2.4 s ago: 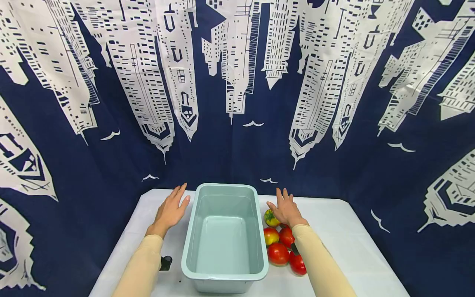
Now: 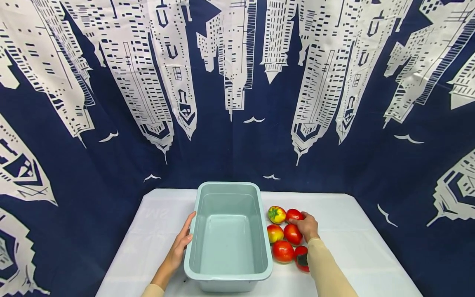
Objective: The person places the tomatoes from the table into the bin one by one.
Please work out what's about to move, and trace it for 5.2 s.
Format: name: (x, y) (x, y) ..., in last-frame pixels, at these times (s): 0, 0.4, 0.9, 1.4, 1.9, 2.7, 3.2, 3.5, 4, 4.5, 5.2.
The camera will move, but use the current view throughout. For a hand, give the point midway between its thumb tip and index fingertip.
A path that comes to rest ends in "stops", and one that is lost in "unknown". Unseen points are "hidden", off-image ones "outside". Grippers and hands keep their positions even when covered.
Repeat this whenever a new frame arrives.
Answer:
red tomato: (294, 217) (298, 212) (301, 205) (295, 199) (275, 191) (241, 188) (221, 190) (217, 189) (226, 245) stops
right hand: (302, 217) (306, 211) (311, 204) (305, 196) (285, 187) (254, 182) (234, 186) (232, 184) (237, 182) (238, 182) (268, 186)

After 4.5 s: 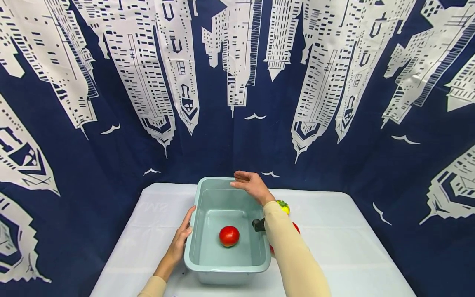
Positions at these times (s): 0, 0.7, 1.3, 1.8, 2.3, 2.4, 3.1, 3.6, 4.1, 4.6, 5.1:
red and yellow tomato: (296, 229) (296, 229) (296, 229) (296, 229) (290, 230) (290, 230) (293, 214) (282, 200) (266, 187) (240, 183) (235, 184)
right hand: (239, 178) (268, 182) (284, 202) (298, 221) (297, 228) (297, 228) (301, 210) (290, 196) (273, 182) (248, 180) (242, 180)

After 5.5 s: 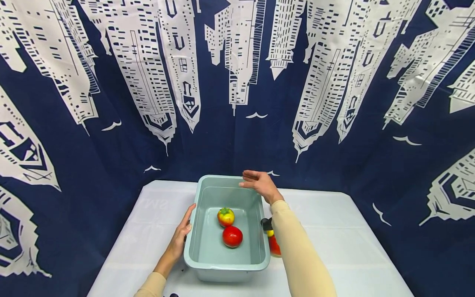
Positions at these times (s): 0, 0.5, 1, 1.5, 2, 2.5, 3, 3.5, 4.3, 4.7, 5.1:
red and yellow tomato: (270, 232) (270, 232) (270, 232) (270, 232) (272, 227) (274, 213) (279, 196) (264, 183) (245, 195) (241, 222) (241, 222)
right hand: (247, 178) (257, 178) (271, 192) (278, 212) (276, 224) (282, 210) (288, 193) (274, 180) (260, 177) (265, 178) (273, 181)

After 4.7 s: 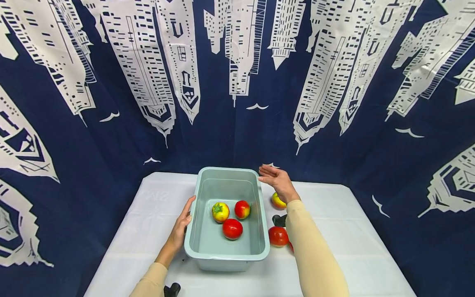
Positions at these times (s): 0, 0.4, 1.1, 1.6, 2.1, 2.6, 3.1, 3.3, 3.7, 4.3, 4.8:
yellow-topped tomato with green stem: (278, 201) (278, 201) (278, 201) (279, 199) (280, 199) (285, 185) (273, 170) (262, 168) (243, 171) (222, 203) (222, 203)
right hand: (266, 171) (274, 174) (292, 192) (290, 200) (290, 200) (296, 185) (283, 171) (272, 168) (254, 169) (256, 168) (270, 172)

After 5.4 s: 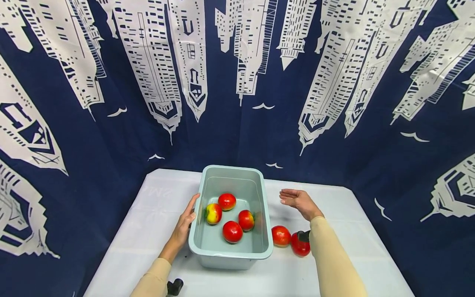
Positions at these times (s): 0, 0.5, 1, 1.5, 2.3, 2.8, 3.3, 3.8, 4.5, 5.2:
red tomato: (281, 236) (281, 236) (281, 236) (279, 215) (273, 181) (253, 179) (244, 204) stops
right hand: (286, 195) (285, 218) (283, 227) (288, 208) (283, 176) (264, 172) (270, 176) (279, 183) (298, 202) (310, 229)

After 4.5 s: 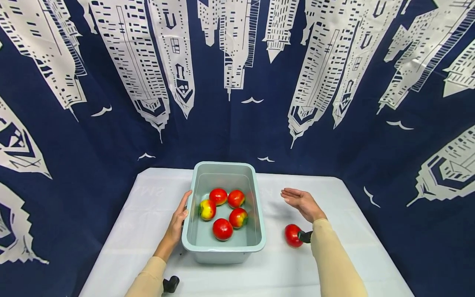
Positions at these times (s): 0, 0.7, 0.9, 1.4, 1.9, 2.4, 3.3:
deep red tomato: (294, 236) (294, 236) (295, 235) (295, 231) (292, 197) (271, 182) (232, 174)
right hand: (290, 194) (301, 220) (302, 225) (301, 223) (300, 190) (279, 175) (240, 165)

